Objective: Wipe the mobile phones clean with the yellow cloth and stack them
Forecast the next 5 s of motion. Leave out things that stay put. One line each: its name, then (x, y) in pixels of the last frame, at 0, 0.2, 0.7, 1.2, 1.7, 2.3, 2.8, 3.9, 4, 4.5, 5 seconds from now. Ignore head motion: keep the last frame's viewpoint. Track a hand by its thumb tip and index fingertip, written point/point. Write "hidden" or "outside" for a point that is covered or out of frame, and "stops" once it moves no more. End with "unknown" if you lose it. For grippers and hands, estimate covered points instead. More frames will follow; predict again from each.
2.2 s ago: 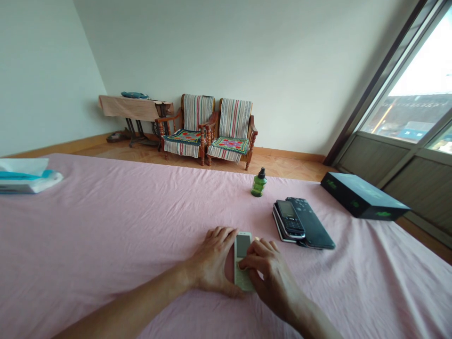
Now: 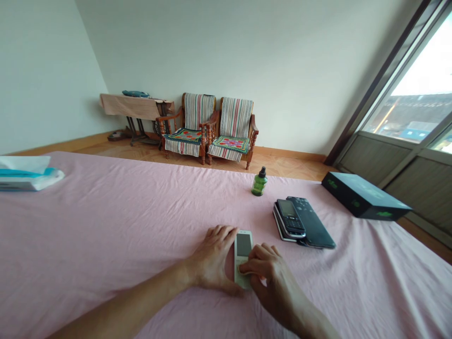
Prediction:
small yellow cloth: (246, 273) (241, 274) (255, 273) (254, 271) (255, 267) (255, 267) (251, 266) (258, 269) (257, 269) (255, 269) (248, 271)
right hand: (253, 276)/(238, 280) (251, 275)/(235, 282) (266, 273)/(251, 279) (262, 271)/(246, 274) (263, 266)/(247, 268) (263, 269)/(247, 269) (259, 269)/(241, 269) (261, 271)/(244, 271) (260, 272)/(242, 272) (260, 271)/(242, 270) (258, 272)/(245, 278)

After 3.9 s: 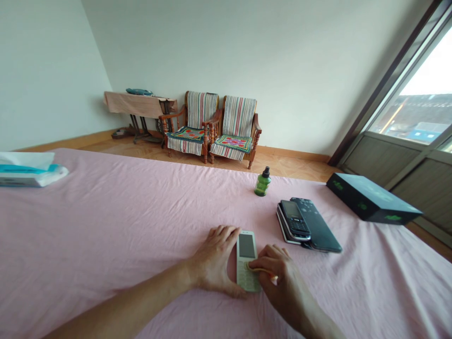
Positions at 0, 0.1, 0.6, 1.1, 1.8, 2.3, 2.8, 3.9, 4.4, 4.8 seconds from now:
small yellow cloth: (261, 271) (260, 271) (258, 272) (250, 273) (250, 275) (250, 276) (268, 280) (253, 279) (257, 279) (269, 285)
right hand: (264, 274)/(246, 273) (263, 274)/(244, 274) (262, 273)/(244, 272) (261, 274)/(247, 280) (262, 276)/(248, 282) (264, 280)/(247, 280) (269, 279)/(254, 282) (257, 281)/(243, 287) (259, 280)/(245, 285) (272, 287)/(254, 292)

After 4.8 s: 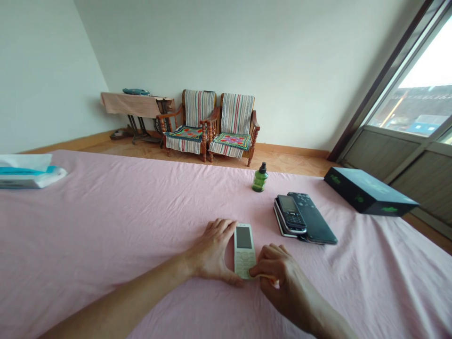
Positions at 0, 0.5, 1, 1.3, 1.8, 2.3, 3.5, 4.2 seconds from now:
small yellow cloth: (265, 277) (264, 276) (263, 271) (265, 274) (255, 268) (255, 269) (261, 269) (248, 270)
right hand: (268, 279)/(250, 284) (265, 274)/(250, 281) (265, 272)/(248, 277) (267, 273)/(252, 280) (257, 267)/(240, 272) (258, 271)/(242, 276) (263, 271)/(247, 274) (250, 271)/(236, 278)

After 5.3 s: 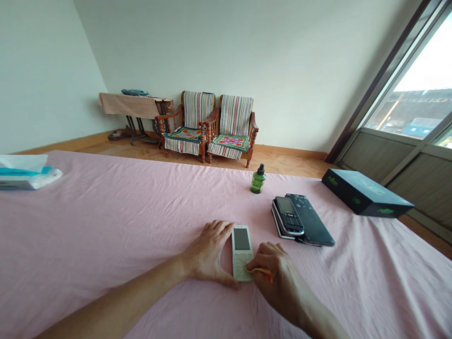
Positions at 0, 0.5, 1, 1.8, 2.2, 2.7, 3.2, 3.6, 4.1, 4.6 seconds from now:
small yellow cloth: (260, 270) (269, 270) (263, 275) (259, 276) (256, 277) (250, 277) (250, 277) (252, 276) (261, 273) (260, 262)
left hand: (238, 290)/(241, 227) (239, 293)/(241, 227) (239, 291)/(241, 227) (239, 295)/(244, 230) (241, 292)/(246, 243) (240, 286)/(246, 244) (240, 285)/(246, 245) (241, 290)/(247, 246) (242, 291)/(247, 246) (243, 276)/(245, 240)
right hand: (263, 273)/(247, 276) (268, 272)/(256, 277) (264, 277)/(248, 281) (260, 279)/(244, 282) (257, 280)/(242, 285) (252, 277)/(238, 285) (254, 278)/(240, 285) (256, 277)/(242, 285) (262, 275)/(249, 280) (263, 265)/(250, 264)

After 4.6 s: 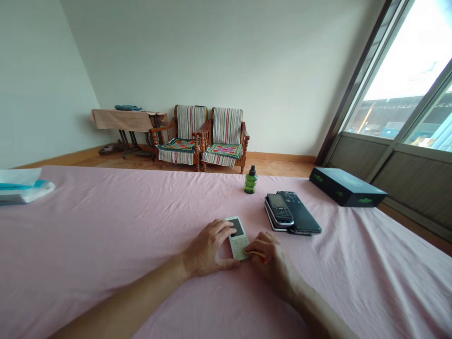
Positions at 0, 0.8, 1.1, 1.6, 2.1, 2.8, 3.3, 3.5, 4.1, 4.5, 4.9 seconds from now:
white keypad phone: (238, 238) (237, 237) (237, 232) (237, 230) stops
small yellow cloth: (256, 253) (254, 251) (260, 246) (259, 246) (256, 244) (251, 246) (248, 247) (244, 248) (242, 249) (244, 247) (264, 243)
left hand: (240, 267)/(240, 233) (242, 265)/(239, 233) (237, 260)/(239, 234) (233, 252)/(236, 246) stops
right hand: (259, 256)/(246, 255) (258, 253)/(244, 252) (259, 248)/(248, 248) (259, 248)/(248, 249) (256, 245)/(249, 248) (254, 249)/(243, 250) (248, 247)/(238, 251) (247, 248)/(235, 250) (245, 248)/(234, 252) (246, 246)/(236, 249) (263, 242)/(255, 246)

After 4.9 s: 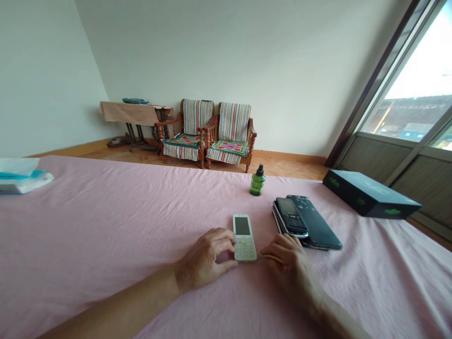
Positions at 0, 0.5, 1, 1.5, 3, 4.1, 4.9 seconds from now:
small yellow cloth: (272, 258) (259, 267) (256, 267) (250, 266) hidden (262, 263) (255, 257)
right hand: (271, 257)/(261, 261) (264, 266)/(251, 271) (260, 264)/(250, 273) (256, 265)/(243, 270) (253, 264)/(236, 267) (269, 263)/(259, 271) (263, 257)/(252, 266)

